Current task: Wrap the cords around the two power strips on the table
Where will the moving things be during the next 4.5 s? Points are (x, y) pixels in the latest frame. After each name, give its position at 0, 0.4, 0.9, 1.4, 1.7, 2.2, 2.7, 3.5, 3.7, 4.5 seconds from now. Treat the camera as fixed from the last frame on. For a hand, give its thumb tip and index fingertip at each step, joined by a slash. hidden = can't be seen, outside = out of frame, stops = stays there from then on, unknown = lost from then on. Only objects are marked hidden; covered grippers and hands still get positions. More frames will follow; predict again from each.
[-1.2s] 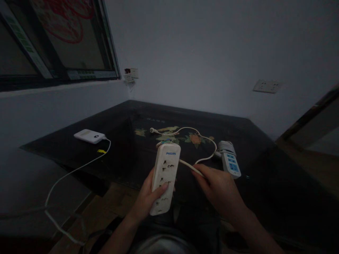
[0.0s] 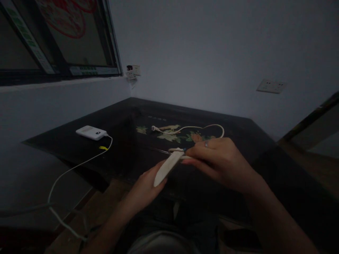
white Philips power strip with cord: (168, 167) (174, 182) (186, 205) (179, 194) (162, 177) (147, 172) (153, 172) (172, 181) (177, 189) (182, 192)
left hand: (166, 178)/(170, 160) (170, 193)/(179, 174) (169, 214)/(188, 193) (168, 204)/(176, 184) (166, 189)/(165, 171) (152, 174)/(149, 163) (158, 173)/(155, 161) (175, 190)/(178, 171) (174, 203)/(181, 182) (171, 202)/(184, 185)
right hand: (185, 159)/(188, 161) (173, 168)/(177, 172) (181, 159)/(185, 164) (184, 166)/(192, 176) (188, 161)/(186, 170) (193, 163)/(192, 168) (192, 152)/(194, 156) (171, 162)/(177, 162) (172, 160)/(175, 157) (178, 165)/(182, 166)

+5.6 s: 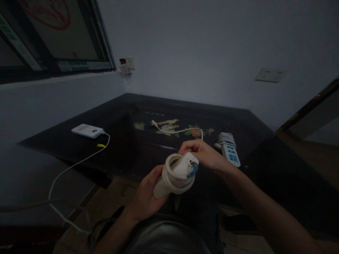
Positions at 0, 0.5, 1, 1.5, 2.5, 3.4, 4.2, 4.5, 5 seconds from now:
white Philips power strip with cord: (175, 176) (153, 169) (130, 158) (121, 136) (143, 143) (178, 165) (195, 179) (196, 180) (192, 174)
left hand: (169, 189)/(164, 162) (155, 178)/(155, 155) (132, 163)/(138, 145) (132, 143)/(116, 121) (148, 148)/(146, 127) (186, 170)/(191, 142) (185, 195)/(199, 162) (184, 199)/(199, 166) (180, 188)/(184, 156)
right hand: (176, 156)/(181, 159) (176, 151)/(178, 145) (185, 125)/(185, 126) (177, 100)/(185, 106) (242, 85)/(241, 87) (194, 125)/(200, 131) (196, 143)/(197, 140) (190, 150)/(190, 147) (186, 154)/(187, 155)

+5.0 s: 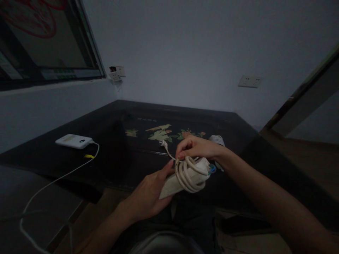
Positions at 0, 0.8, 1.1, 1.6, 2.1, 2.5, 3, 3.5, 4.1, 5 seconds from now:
white Philips power strip with cord: (183, 179) (103, 132) (72, 126) (107, 131) (130, 131) (87, 101) (150, 141) (152, 161) (150, 167) (168, 181)
left hand: (172, 194)/(175, 161) (100, 146)/(112, 116) (59, 142)/(92, 114) (96, 128)/(111, 104) (105, 131)/(122, 103) (76, 113)/(95, 81) (153, 140)/(151, 129) (156, 159)/(154, 146) (154, 166)/(152, 150) (173, 190)/(181, 160)
right hand: (176, 159)/(177, 160) (187, 97)/(192, 98) (186, 52)/(189, 60) (187, 87)/(189, 98) (178, 112)/(180, 122) (171, 106)/(172, 116) (194, 154)/(199, 165) (207, 149)/(209, 153) (219, 166)/(218, 171) (176, 141)/(180, 145)

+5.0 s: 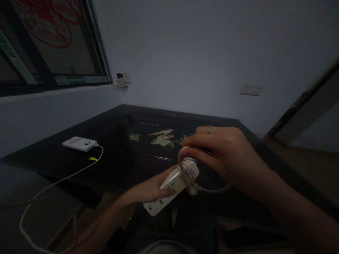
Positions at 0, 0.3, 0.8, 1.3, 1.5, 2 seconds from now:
white Philips power strip with cord: (172, 186) (185, 183) (199, 195) (192, 178) (178, 164) (152, 155)
left hand: (176, 196)/(184, 166) (175, 197)/(185, 170) (177, 204)/(194, 183) (175, 190)/(182, 168) (178, 179)/(167, 150) (157, 158)/(151, 142)
right hand: (182, 147)/(185, 151) (176, 143)/(182, 143) (182, 139)/(187, 143) (195, 161)/(202, 170) (196, 160)/(200, 171) (214, 183)/(210, 186)

